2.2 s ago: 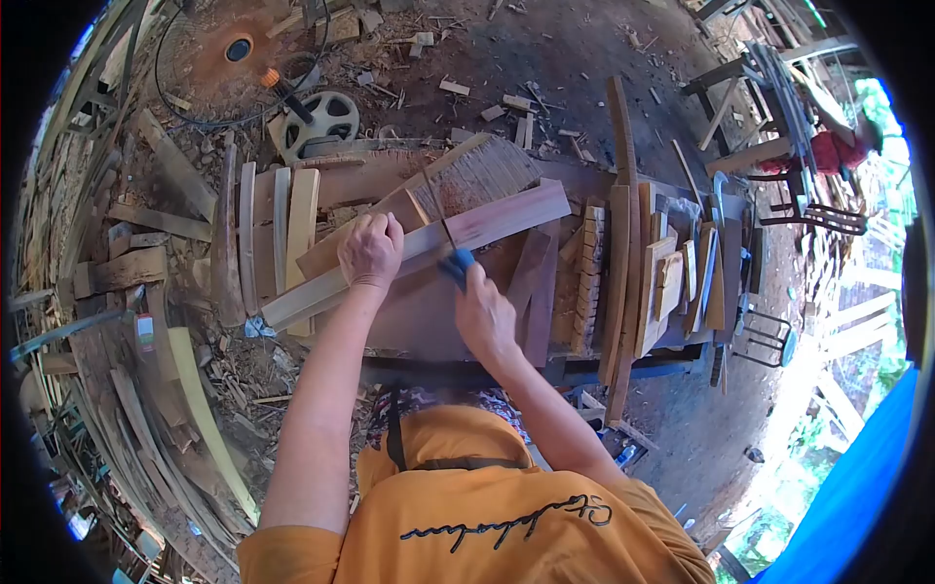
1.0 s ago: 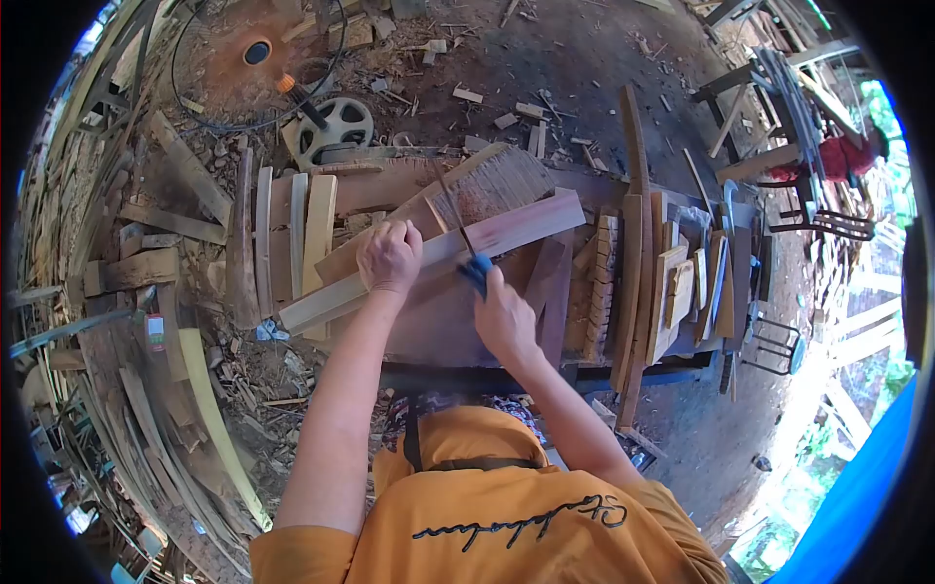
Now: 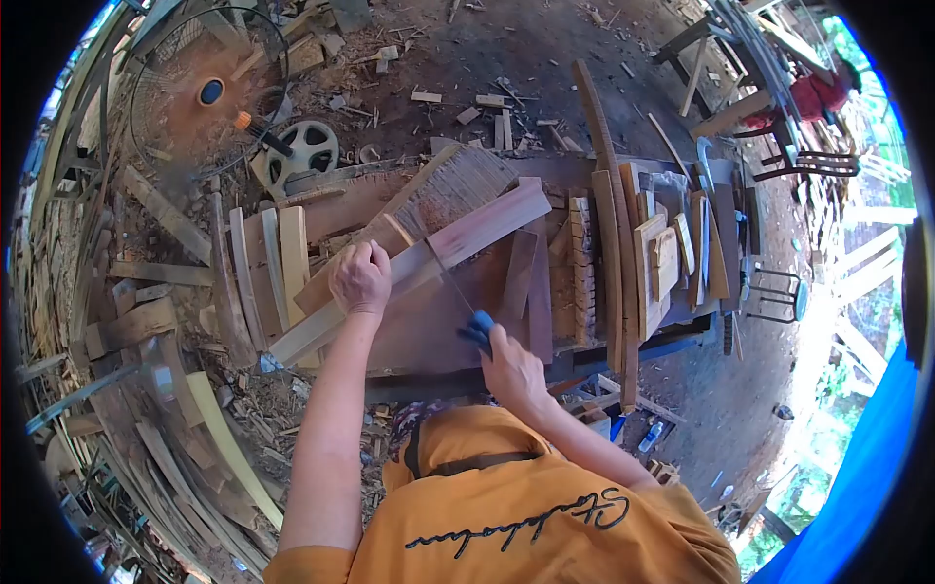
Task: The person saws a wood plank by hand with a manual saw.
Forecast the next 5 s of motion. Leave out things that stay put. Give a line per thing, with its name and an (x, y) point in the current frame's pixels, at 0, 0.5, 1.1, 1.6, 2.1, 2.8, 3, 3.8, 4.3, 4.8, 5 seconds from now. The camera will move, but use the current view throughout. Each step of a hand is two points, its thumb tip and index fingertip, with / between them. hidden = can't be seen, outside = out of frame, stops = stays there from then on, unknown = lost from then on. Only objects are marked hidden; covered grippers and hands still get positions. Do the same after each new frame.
hand saw with blue handle: (463, 302) (455, 295) (442, 276) (466, 307) (451, 293) (465, 311) (440, 270) (527, 355) (504, 375) (480, 376) (485, 375)
pale wood strip: (352, 298) (353, 299) (355, 296) (354, 298) (355, 298) (356, 298) (356, 297) (351, 310) (337, 281) stops
left hand: (374, 243)/(370, 258) (374, 246)/(370, 261) (373, 244)/(369, 260) (375, 241)/(369, 256) (375, 243)/(370, 259) (375, 242)/(368, 257) (376, 243)/(369, 258) (389, 294)/(374, 278) (368, 272)/(358, 247) (362, 275)/(357, 254) (364, 274)/(357, 257)
right hand: (480, 346)/(492, 326) (479, 343)/(489, 329) (464, 321)/(475, 303) (491, 345)/(495, 334) (480, 333)/(485, 321) (487, 348)/(494, 335) (470, 320)/(475, 307) (541, 410)/(557, 402) (517, 424)/(534, 414) (498, 429)/(515, 417) (503, 428)/(517, 416)

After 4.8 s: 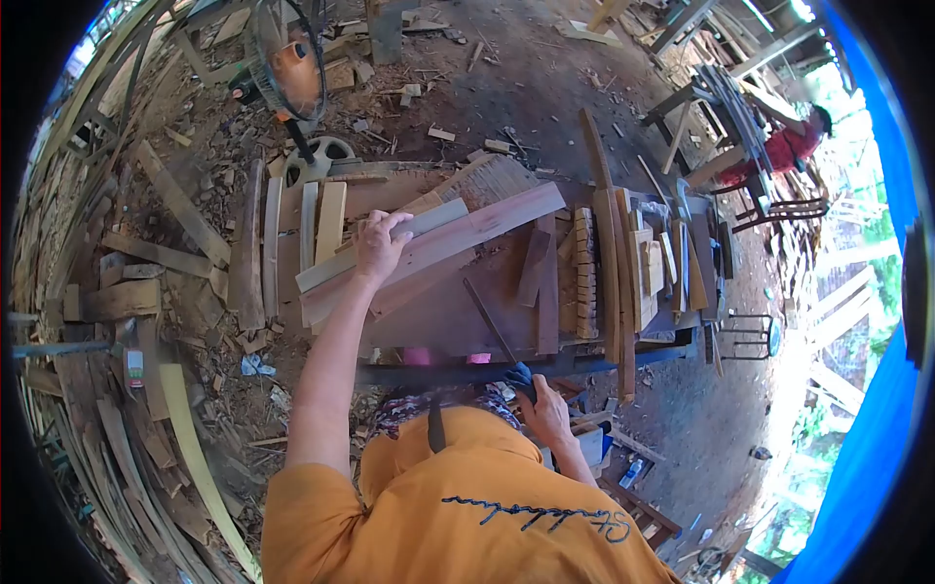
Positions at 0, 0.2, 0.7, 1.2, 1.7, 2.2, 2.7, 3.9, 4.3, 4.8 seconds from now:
hand saw with blue handle: (503, 343) (507, 342) (502, 346) (500, 346) (501, 344) (489, 343) (489, 356) (490, 351) (486, 351) (482, 352)
pale wood strip: (381, 244) (380, 245) (375, 246) (377, 245) (374, 247) (331, 232) (281, 237) (292, 252) stops
left hand: (407, 239)/(407, 217) (409, 237)/(406, 220) (404, 241)/(400, 224) (403, 240)/(400, 224) (403, 243)/(394, 221) (340, 215)/(335, 211) (284, 240)/(278, 235) (276, 265)/(265, 252) (293, 269)/(284, 254) (293, 269)/(285, 257)

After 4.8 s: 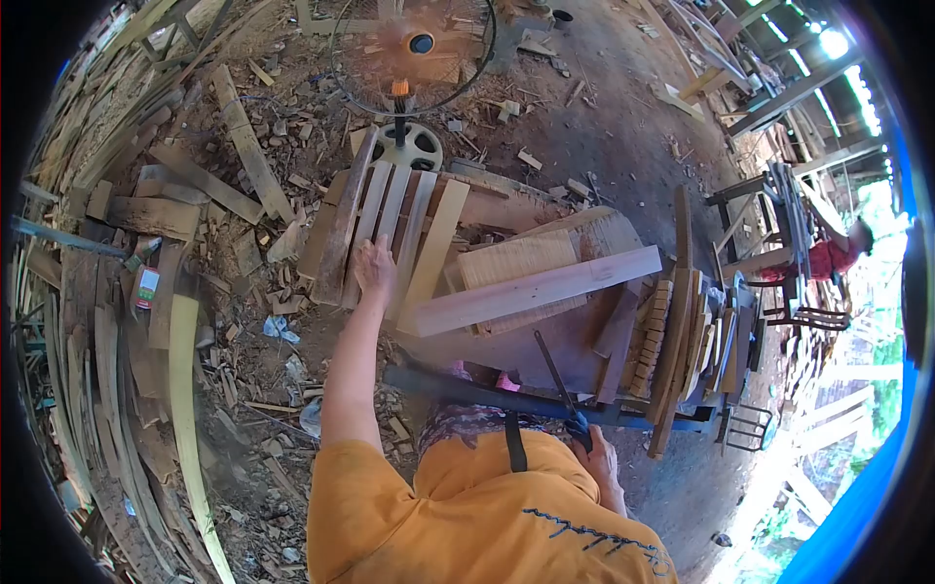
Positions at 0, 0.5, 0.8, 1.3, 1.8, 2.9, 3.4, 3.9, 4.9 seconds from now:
hand saw with blue handle: (562, 390) (561, 388) (564, 386) (570, 388) (565, 388) (566, 386) (611, 367) (619, 360) (610, 357)
pale wood strip: (411, 239) (408, 234) (422, 222) (422, 222) (422, 222) (422, 222) (422, 222) (415, 238) (535, 278)
yellowish wood plank: (434, 254) (434, 254) (439, 244) (441, 238) (321, 211) stops
left hand: (388, 254)/(383, 239) (429, 257)/(411, 238) (448, 263)/(422, 252) (452, 256)/(427, 243) (334, 213)/(311, 207) (452, 242)/(439, 211) (523, 316)/(514, 278) (413, 264)/(395, 249) (503, 297)/(504, 271)
right hand: (572, 443)/(586, 429) (573, 440)/(586, 428) (576, 437)/(589, 426) (578, 441)/(592, 429) (577, 440)/(590, 428) (583, 436)/(594, 420) (613, 415)/(622, 402) (620, 407)/(627, 397) (602, 411)/(615, 397)

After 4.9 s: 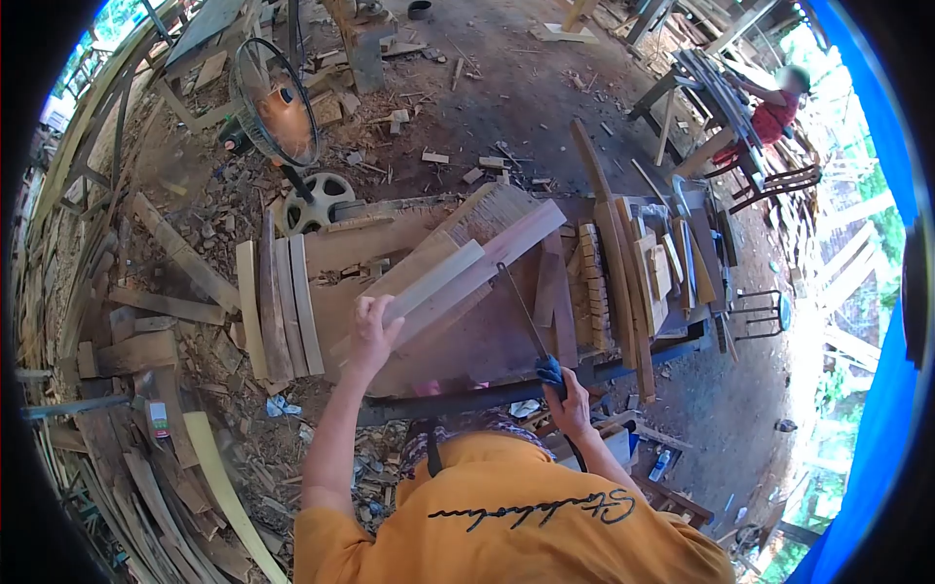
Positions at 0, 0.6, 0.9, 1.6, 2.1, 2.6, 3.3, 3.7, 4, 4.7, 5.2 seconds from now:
hand saw with blue handle: (533, 333) (541, 348) (539, 341) (519, 342) (518, 311) (507, 286) (504, 281) (507, 292) (516, 284) stops
pale wood strip: (413, 296) (402, 301) (390, 310) (316, 289) (308, 302) stops
left hand: (401, 322)/(391, 300) (395, 321)/(387, 300) (394, 322)/(383, 301) (325, 302)/(310, 292) (384, 279)/(371, 271) (457, 241)/(433, 227) (449, 240)/(434, 233) stops
right hand: (545, 388)/(555, 370) (545, 392)/(553, 376) (550, 389)/(555, 377) (535, 393)/(539, 378) (532, 361)/(540, 344) (527, 326)/(538, 312) (530, 318)/(534, 299) (538, 329)/(541, 311) (546, 324)/(548, 300) (542, 327)/(535, 294) (542, 321)/(535, 291)

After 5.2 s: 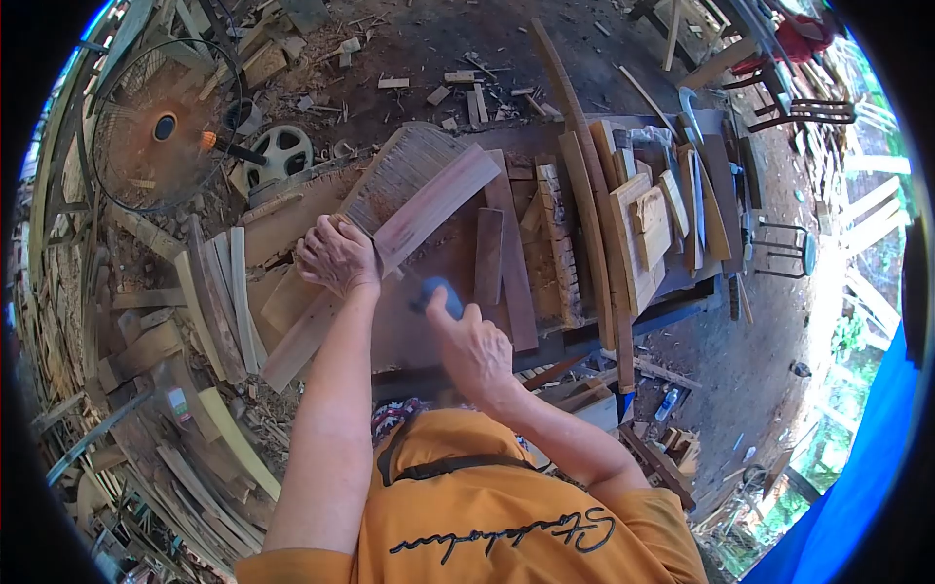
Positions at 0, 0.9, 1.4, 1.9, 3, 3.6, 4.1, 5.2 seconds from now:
hand saw with blue handle: (416, 279) (432, 289) (398, 272) (392, 257) (385, 250) (398, 267) (377, 247) (376, 250)
right hand: (453, 331)/(437, 296) (473, 349)/(457, 309) (437, 322)/(412, 279) (428, 309)/(404, 264) (425, 298)/(401, 255) (439, 315)/(412, 272) (422, 300)/(401, 255) (417, 288)/(421, 273)

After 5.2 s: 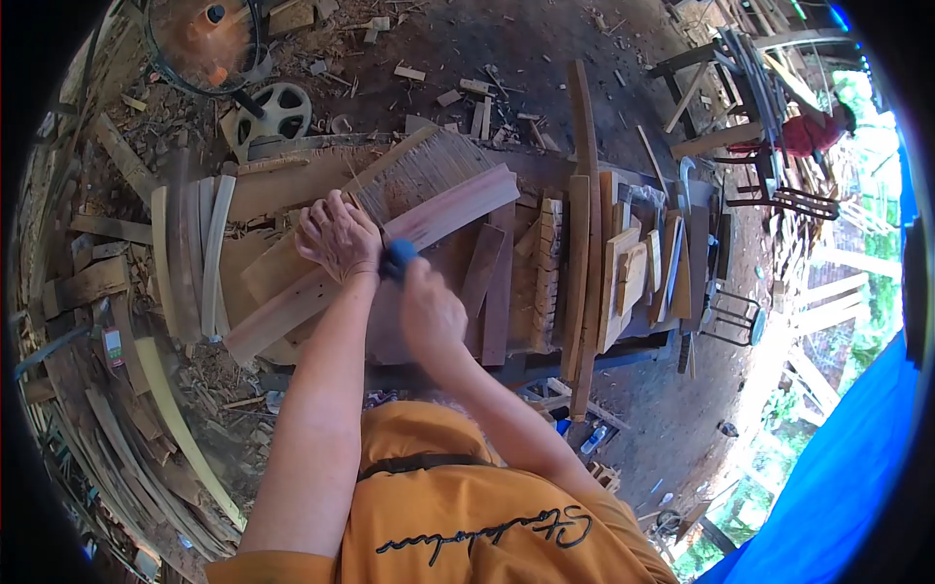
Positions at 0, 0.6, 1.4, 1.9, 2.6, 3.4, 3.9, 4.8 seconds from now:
hand saw with blue handle: (386, 241) (407, 277) (405, 277) (409, 277) (402, 266) (392, 246) (393, 244) (386, 238)
right hand: (417, 288)/(425, 275) (441, 322)/(447, 314) (437, 327)/(446, 314) (442, 334)/(450, 319) (435, 317)/(442, 302) (421, 296)/(430, 281) (423, 292)/(429, 278) (417, 288)/(426, 276)

